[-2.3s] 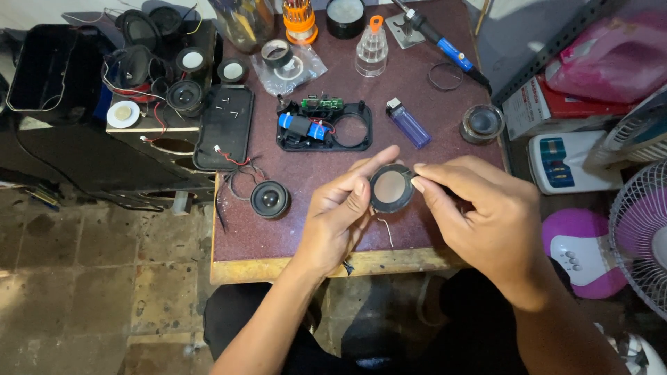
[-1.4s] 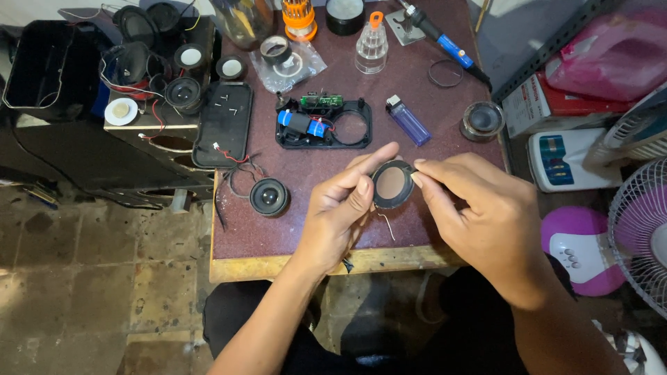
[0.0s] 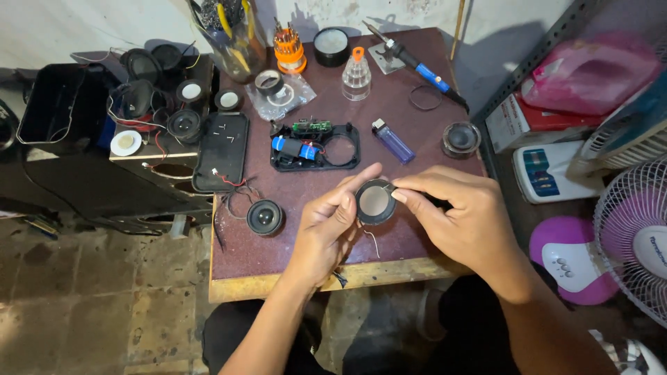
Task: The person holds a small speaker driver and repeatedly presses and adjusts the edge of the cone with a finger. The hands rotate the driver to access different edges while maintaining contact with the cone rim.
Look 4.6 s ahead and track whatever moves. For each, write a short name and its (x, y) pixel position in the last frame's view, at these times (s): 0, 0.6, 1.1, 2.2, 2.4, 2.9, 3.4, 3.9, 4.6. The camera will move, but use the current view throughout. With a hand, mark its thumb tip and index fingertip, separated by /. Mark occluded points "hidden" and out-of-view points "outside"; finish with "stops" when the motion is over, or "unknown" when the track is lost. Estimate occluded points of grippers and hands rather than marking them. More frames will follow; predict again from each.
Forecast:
right hand: (396, 191)/(393, 183) (401, 187)/(398, 180) (413, 187)/(405, 176) (406, 190)/(395, 181) (406, 191)/(395, 182) (402, 192)/(395, 182) (405, 193)/(397, 187) stops

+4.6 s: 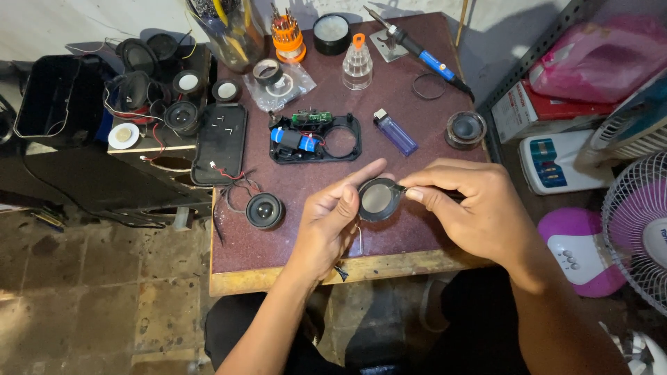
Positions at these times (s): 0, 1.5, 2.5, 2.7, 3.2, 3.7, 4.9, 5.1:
small black speaker driver with silver cone: (378, 199) (379, 198) (380, 196) (380, 197) (382, 200) (381, 198) (347, 199) (346, 199)
small black-handled metal blade tool: (436, 192) (434, 194) (433, 192) (432, 191) (435, 194) (433, 192) (377, 199) (377, 199)
left hand: (355, 191)/(382, 165) (355, 192)/(382, 164) (359, 192)/(381, 162) (360, 193)/(381, 162) (360, 193)/(386, 166) (358, 191)/(384, 164) (315, 170)/(341, 177) (315, 171)/(339, 177)
right hand: (408, 191)/(400, 185) (407, 188)/(399, 180) (406, 183)/(399, 173) (404, 183)/(398, 173) (408, 186)/(401, 179) (407, 186)/(399, 175) (373, 205)/(369, 194) (373, 204)/(370, 195)

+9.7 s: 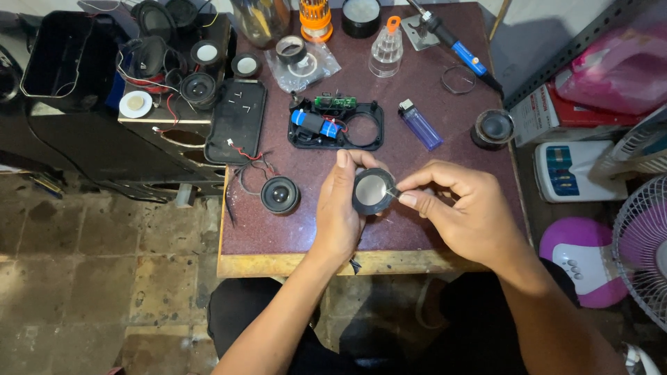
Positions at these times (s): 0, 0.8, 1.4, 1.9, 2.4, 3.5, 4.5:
left hand: (339, 153)/(373, 166) (346, 159)/(377, 167) (346, 160)/(376, 166) (352, 162)/(378, 167) (347, 162)/(375, 167) (338, 160)/(371, 166) (333, 156)/(378, 165)

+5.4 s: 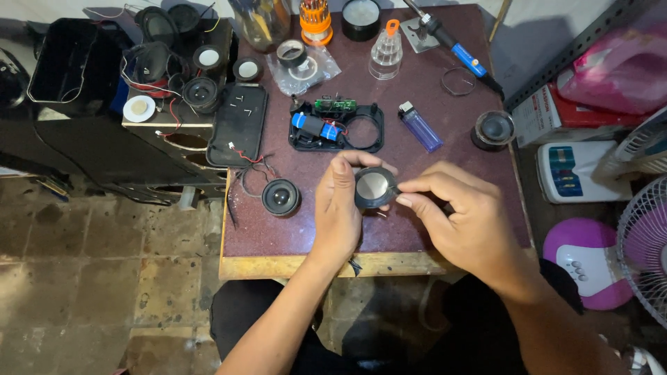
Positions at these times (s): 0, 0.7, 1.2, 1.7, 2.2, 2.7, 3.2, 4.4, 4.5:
small black speaker driver with silver cone: (373, 187) (381, 182) stops
small black-handled metal blade tool: (421, 197) (428, 189) (428, 190) (428, 189) (427, 188) (426, 184) (429, 183) (409, 186) (409, 186)
left hand: (332, 158)/(375, 163) (339, 161)/(381, 159) (344, 164)/(385, 158) (345, 162)/(388, 157) stops
right hand: (401, 192)/(394, 187) (410, 181)/(403, 176) (410, 175)/(410, 174) (410, 174)/(412, 172) (410, 173)/(409, 172) (411, 175)/(412, 172) (411, 175)/(409, 174) (411, 178)/(407, 188) (411, 179)/(408, 189)

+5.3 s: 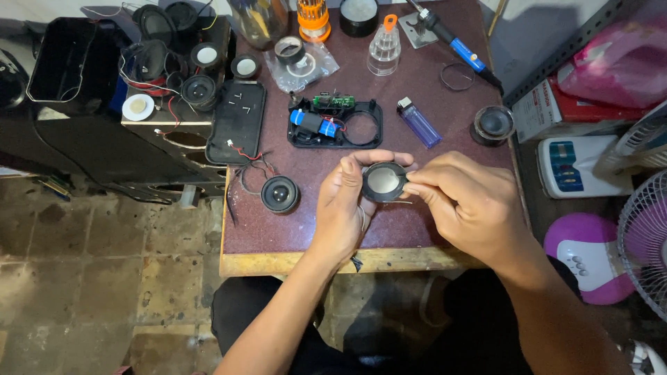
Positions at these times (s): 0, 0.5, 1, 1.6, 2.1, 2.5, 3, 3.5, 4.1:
small black-handled metal blade tool: (410, 182) (410, 182) (438, 187) (438, 181) (438, 179) (441, 184) (442, 186) (437, 175) (439, 186)
left hand: (344, 156)/(391, 154) (346, 155)/(392, 154) (362, 166)/(396, 160) (362, 165)/(398, 159) (364, 165)/(400, 160) (365, 167)/(399, 160) (370, 167)/(404, 161) (354, 160)/(389, 153) (354, 164)/(379, 150)
right hand: (409, 174)/(405, 184) (411, 174)/(408, 183) (416, 177)/(418, 173) (413, 177)/(418, 175) (413, 180)/(417, 175) (416, 177)/(420, 175) (418, 180)/(420, 177) (426, 173)/(426, 172) (419, 178)/(417, 172)

